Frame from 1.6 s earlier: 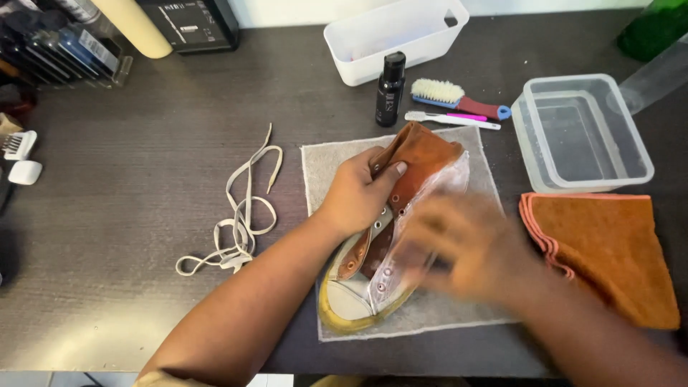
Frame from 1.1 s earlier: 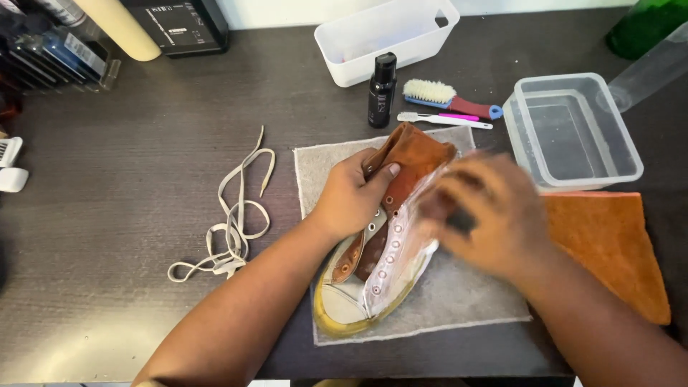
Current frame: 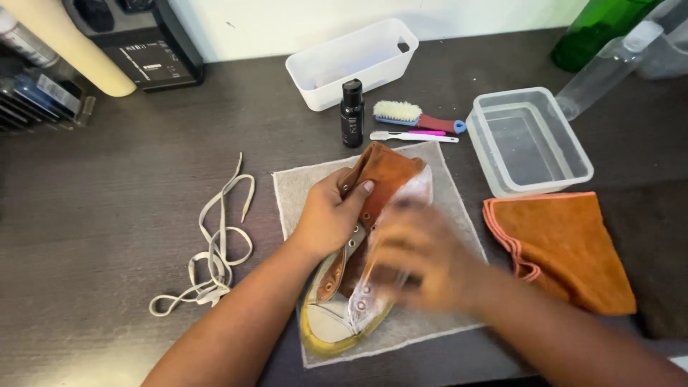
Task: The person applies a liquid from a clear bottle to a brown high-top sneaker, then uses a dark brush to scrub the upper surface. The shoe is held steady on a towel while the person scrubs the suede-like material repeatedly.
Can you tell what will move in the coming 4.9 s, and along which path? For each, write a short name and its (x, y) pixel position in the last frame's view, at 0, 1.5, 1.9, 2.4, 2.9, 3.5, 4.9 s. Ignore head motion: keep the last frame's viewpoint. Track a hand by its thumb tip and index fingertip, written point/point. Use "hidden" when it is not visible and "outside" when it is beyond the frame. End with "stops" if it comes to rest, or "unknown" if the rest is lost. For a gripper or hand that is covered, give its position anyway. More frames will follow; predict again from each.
dark brown wooden scrub brush: (400, 249) (396, 229) (410, 213) (419, 185) (391, 244) (420, 189) (419, 197)
right hand: (377, 280)/(376, 249) (369, 247)/(379, 216) (379, 237)/(388, 208) (389, 219)/(401, 188) (368, 276)/(369, 236) (391, 229)/(400, 193) (391, 217)/(406, 188)

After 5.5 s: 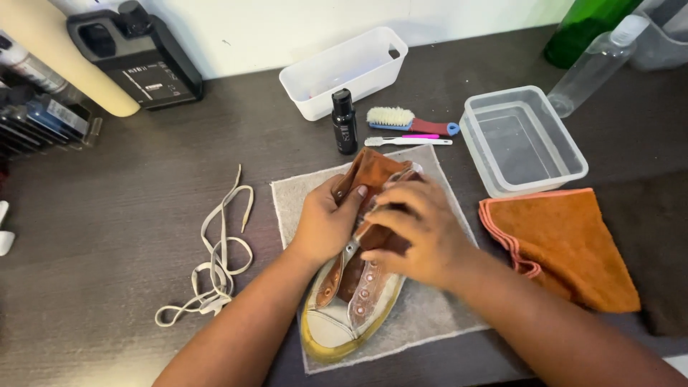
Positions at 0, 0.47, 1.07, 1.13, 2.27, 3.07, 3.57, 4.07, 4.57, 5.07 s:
dark brown wooden scrub brush: (389, 224) (407, 208) (372, 273) (374, 267) (402, 254) (419, 212) (380, 269) (399, 235) (416, 216) (371, 278)
right hand: (359, 253)/(368, 221) (383, 232)/(389, 203) (357, 306)/(355, 271) (359, 307)/(357, 268) (380, 286)/(373, 263) (386, 247)/(391, 212) (364, 305)/(359, 267) (370, 270)/(370, 233) (373, 248)/(375, 224) (361, 307)/(355, 274)

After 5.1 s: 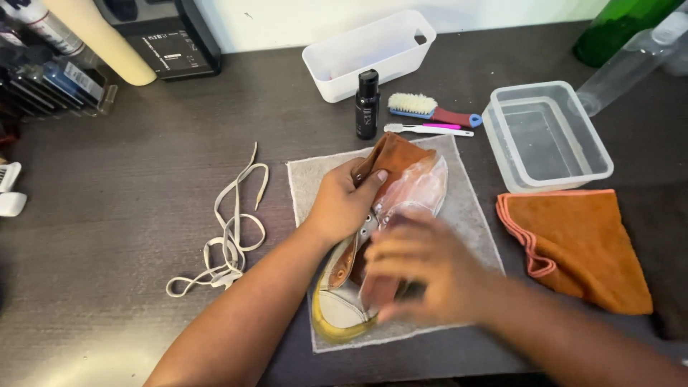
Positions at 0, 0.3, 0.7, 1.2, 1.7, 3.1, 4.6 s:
dark brown wooden scrub brush: (389, 263) (389, 268) (400, 264) (450, 197) (410, 269) (439, 186) (424, 233)
right hand: (377, 291)/(373, 258) (381, 303)/(373, 269) (393, 310)/(381, 276) (409, 235)/(416, 200) (386, 310)/(381, 270) (403, 228)/(409, 196) (388, 266)/(386, 246)

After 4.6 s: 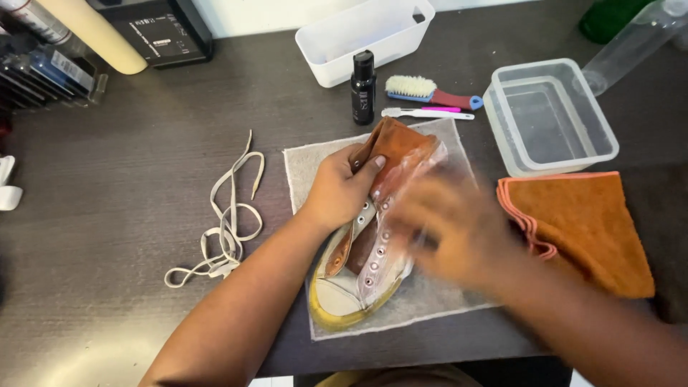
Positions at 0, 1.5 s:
dark brown wooden scrub brush: (421, 220) (445, 200)
right hand: (385, 254)/(383, 234) (400, 242)/(402, 219)

